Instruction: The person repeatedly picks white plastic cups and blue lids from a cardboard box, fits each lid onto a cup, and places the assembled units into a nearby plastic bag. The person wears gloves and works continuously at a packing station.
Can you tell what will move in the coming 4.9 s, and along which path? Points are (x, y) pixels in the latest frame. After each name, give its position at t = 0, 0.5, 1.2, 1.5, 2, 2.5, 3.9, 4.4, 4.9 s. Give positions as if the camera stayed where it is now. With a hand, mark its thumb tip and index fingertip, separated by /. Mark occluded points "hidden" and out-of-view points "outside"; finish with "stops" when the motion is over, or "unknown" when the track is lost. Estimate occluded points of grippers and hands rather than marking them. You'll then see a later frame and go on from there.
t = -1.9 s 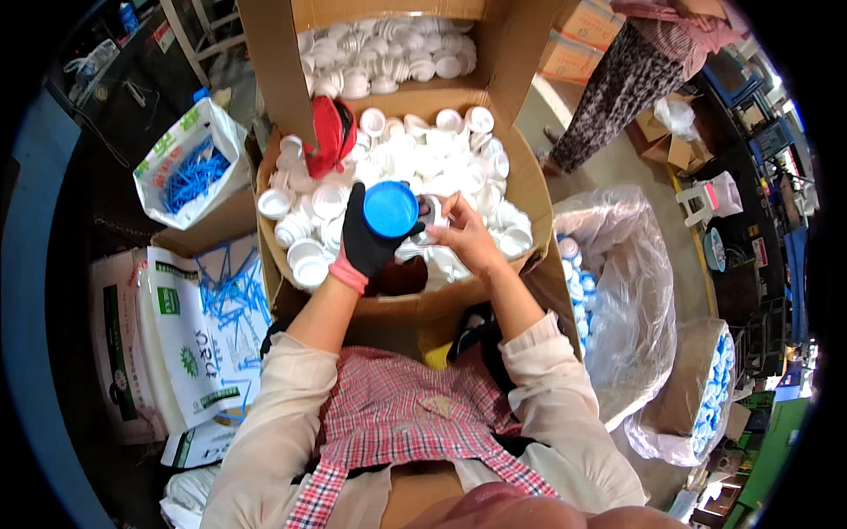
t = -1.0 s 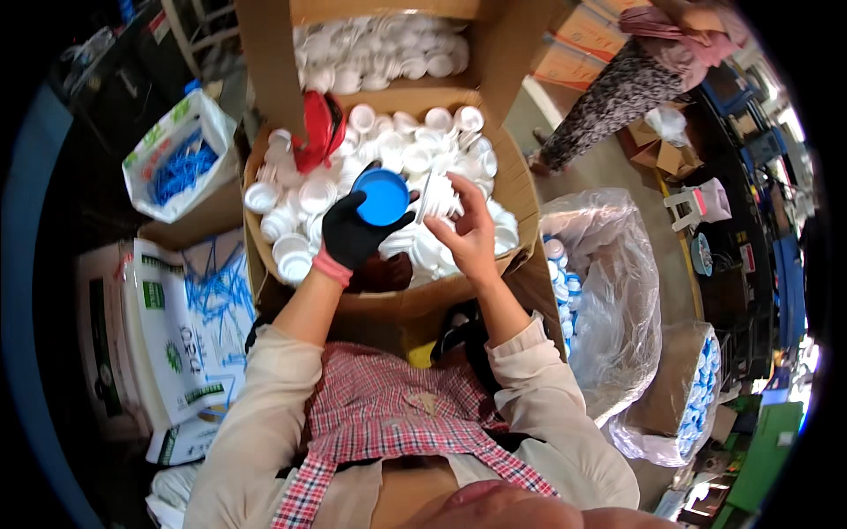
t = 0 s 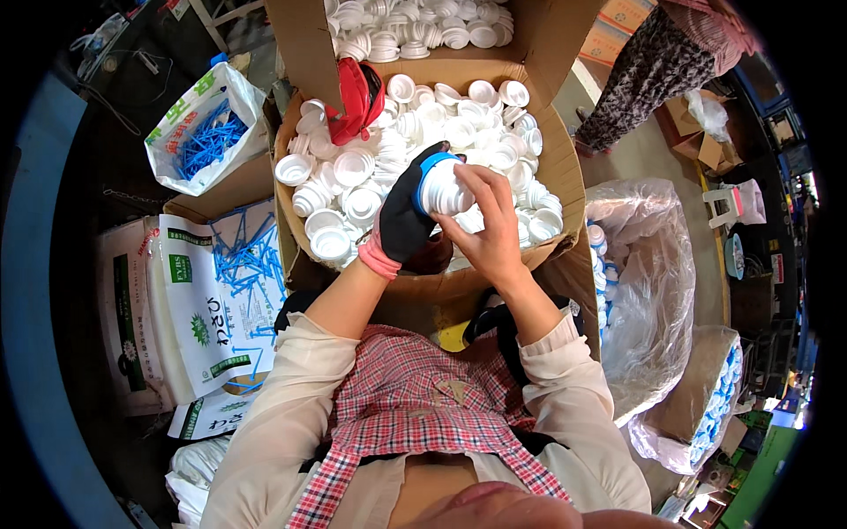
blue plastic lid: (431, 179) (441, 180) (589, 170) (611, 303) hidden hidden hidden hidden hidden
white plastic cup: (447, 188) (445, 193) (582, 183) (614, 300) hidden hidden hidden hidden hidden
blue plastic lid: hidden hidden (398, 204) (398, 204) (398, 204) (398, 204) (415, 179) (400, 172) (392, 172)
white plastic cup: hidden hidden hidden hidden hidden hidden (477, 172) (421, 228) (503, 163)
left hand: (447, 204)/(444, 153) (444, 199)/(450, 161) (403, 178)/(417, 165) (412, 191)/(417, 177) (391, 191)/(388, 177) (369, 171)/(372, 160) (389, 163)/(423, 151) (383, 193)/(399, 139) (362, 165)/(406, 153)
right hand: (444, 218)/(459, 171) (447, 215)/(461, 161) (570, 205)/(600, 173) (607, 296)/(623, 296) (600, 269)/(611, 258) (409, 188)/(409, 179) (479, 178)/(469, 153) (431, 267)/(419, 203) (520, 180)/(502, 136)

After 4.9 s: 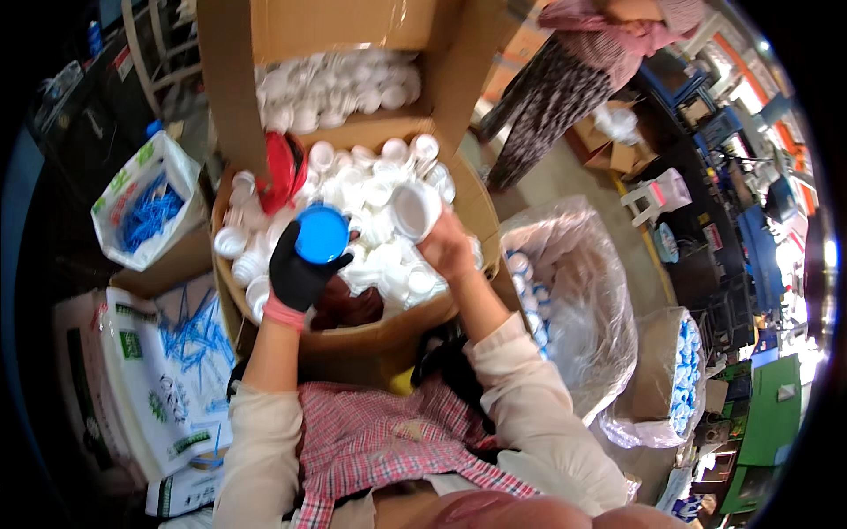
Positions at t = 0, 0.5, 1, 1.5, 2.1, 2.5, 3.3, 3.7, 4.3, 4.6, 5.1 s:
blue plastic lid: (320, 234) (324, 232) (335, 233) (345, 236) (345, 226) (351, 229) (533, 240) (549, 346) (532, 341) hidden hidden
white plastic cup: (416, 210) (399, 216) (386, 229) (357, 243) (354, 239) (360, 242) (537, 251) (557, 343) (539, 336) hidden hidden
left hand: (293, 230)/(330, 215) (306, 224)/(333, 196) (350, 236)/(340, 208) (363, 252)/(349, 214) (351, 247)/(350, 212) (347, 256)/(352, 222) (324, 244)/(338, 224) (333, 242)/(345, 230) (333, 272)/(341, 250) (346, 252)/(353, 241) (381, 287)/(386, 270)
right hand: (431, 223)/(412, 186) (427, 207)/(399, 202) (383, 260)/(387, 205) (362, 272)/(364, 222) (359, 276)/(375, 205) (362, 270)/(372, 221) (535, 267)/(546, 247) (559, 338)/(560, 345) (541, 334)/(549, 330) (538, 237)/(548, 209) (371, 324)/(360, 316)

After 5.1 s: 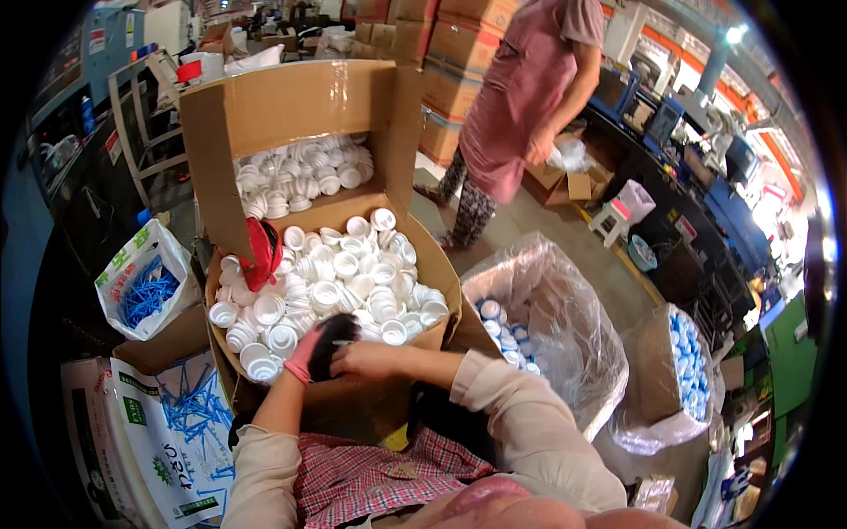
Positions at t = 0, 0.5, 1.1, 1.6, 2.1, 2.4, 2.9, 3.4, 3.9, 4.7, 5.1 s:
dark brown cloth: (318, 357) (304, 352) (304, 353) (314, 363) (311, 368) (309, 371) (306, 376) (305, 374) (316, 371) (331, 365) (336, 364)
left hand: (349, 343)/(352, 329) (353, 330)/(352, 336) (361, 335)/(360, 332) (248, 334)/(226, 313) (245, 338)/(230, 307) (283, 338)/(283, 309) (324, 319)/(335, 304) (270, 327)/(261, 302) (311, 309)/(306, 292) (200, 438)/(195, 438) (169, 447)/(156, 446)
right hand: (346, 377)/(336, 371) (333, 375)/(321, 366) (352, 378)/(338, 374) (322, 369)/(305, 339) (297, 371)/(292, 368) (308, 375)/(304, 371) (320, 381)/(310, 374) (318, 379)/(309, 373) (316, 382)/(307, 380) (354, 369)/(331, 366) (355, 368)/(334, 362)

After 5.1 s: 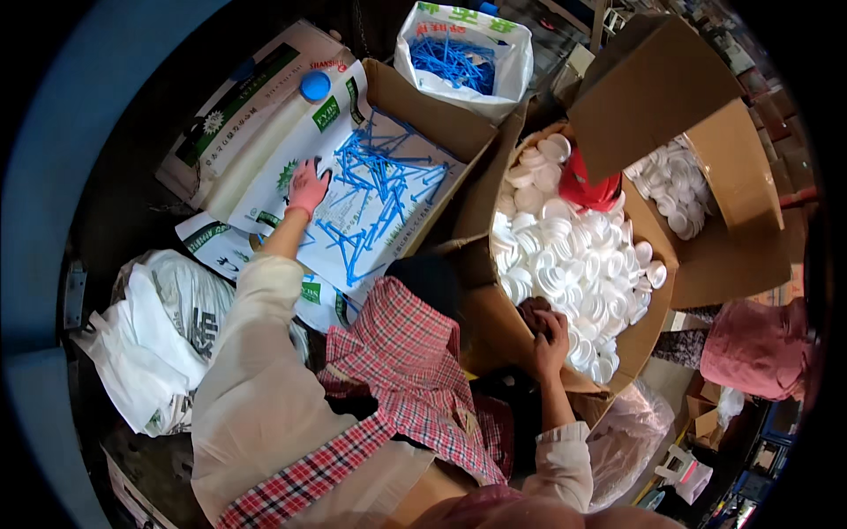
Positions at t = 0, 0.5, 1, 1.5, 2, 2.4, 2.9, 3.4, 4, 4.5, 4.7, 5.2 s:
blue plastic lid: (315, 86) (321, 89) (294, 101) (562, 241) (634, 338) (642, 319) (653, 290) (667, 299) (676, 326) (656, 323) (653, 319) (664, 319)
blue plastic lid: hidden (272, 96) (280, 90) (543, 219) (513, 216) stops
dark brown cloth: (536, 315) (536, 321) (536, 324) (529, 308) (596, 298) (575, 318) (540, 317) stops
left hand: (327, 172)/(315, 158) (313, 95)/(322, 85) (271, 100)/(262, 93) (517, 214)/(529, 180) (603, 261)/(611, 270) (584, 296)/(595, 300) (599, 230)/(606, 226) (613, 238)/(627, 254) (624, 251)/(635, 263) (620, 278)/(629, 283) (612, 307)/(628, 280) (621, 318)/(633, 284)
right hand: (541, 336)/(540, 314) (544, 340)/(541, 320) (543, 332)/(540, 317) (539, 323)/(544, 304) (591, 314)/(604, 300) (588, 321)/(603, 308) (584, 305)/(601, 294) (631, 322)/(646, 299) (644, 330)/(640, 305) (600, 322)/(637, 308) (599, 319)/(636, 306) (595, 319)/(631, 302)

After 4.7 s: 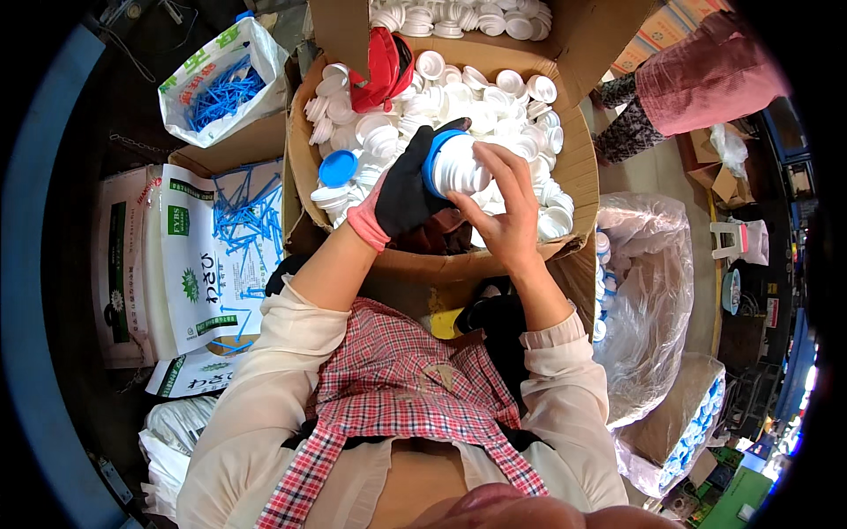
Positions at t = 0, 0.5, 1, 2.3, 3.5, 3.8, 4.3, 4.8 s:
blue plastic lid: (441, 160) (444, 150) (470, 165) hidden hidden hidden hidden hidden
white plastic cup: (461, 167) (457, 165) (469, 183) hidden hidden hidden hidden hidden
blue plastic lid: (337, 168) (337, 168) (337, 168) (337, 168) (360, 124) (390, 139) (435, 151) (428, 148)
white plastic cup: hidden hidden hidden hidden (417, 181) (487, 159) (521, 174) (510, 172)
left hand: (458, 172)/(465, 128) (466, 177)/(466, 128) (448, 186)/(452, 158) (338, 107)/(347, 99) (306, 100)/(372, 95) (344, 104)/(408, 101) (399, 114)/(452, 108) (386, 107)/(450, 110)
right hand: (456, 196)/(479, 148) (453, 199)/(469, 150) (481, 183)/(484, 163) (606, 267)/(611, 260) (415, 194)/(417, 165) (510, 177)/(503, 126) (533, 212)/(543, 154) (537, 176)/(517, 150)

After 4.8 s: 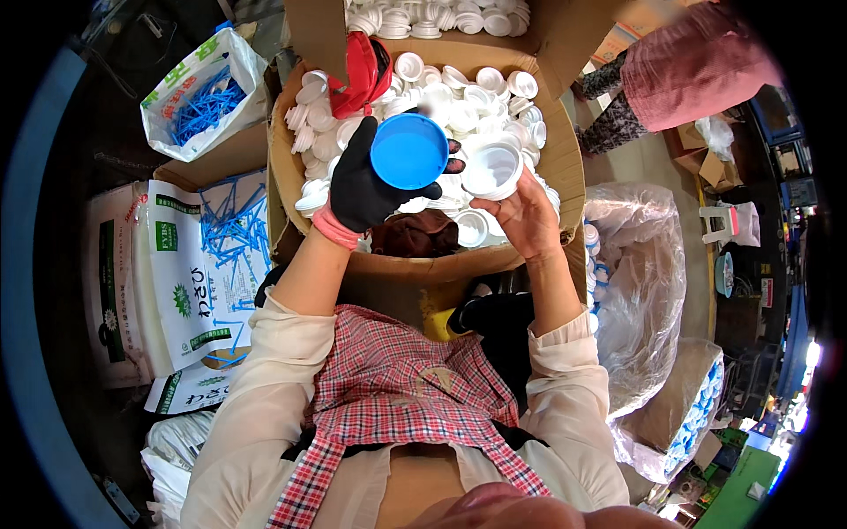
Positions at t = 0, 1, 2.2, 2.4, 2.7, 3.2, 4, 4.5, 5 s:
blue plastic lid: (409, 151) (440, 152) (415, 154) (421, 162) (438, 175) (427, 167) (434, 172) (440, 161) (458, 162)
white plastic cup: (492, 171) (444, 215) (513, 156) (494, 169) (483, 177) (508, 165) (447, 178) (447, 177) (460, 180)
left hand: (363, 113)/(428, 112) (416, 154)/(430, 114) (358, 116)/(424, 104) (367, 121)/(431, 112) (407, 142)/(452, 133) (376, 122)/(448, 126) (459, 207)/(454, 137) (451, 195)/(454, 147) (436, 195)/(439, 157)
right hand: (520, 173)/(498, 148) (452, 242)/(439, 196) (533, 187)/(535, 132) (531, 172)/(519, 155) (484, 186)/(487, 150) (499, 203)/(529, 142) (454, 211)/(455, 158) (450, 216)/(459, 153) (453, 210)/(478, 157)

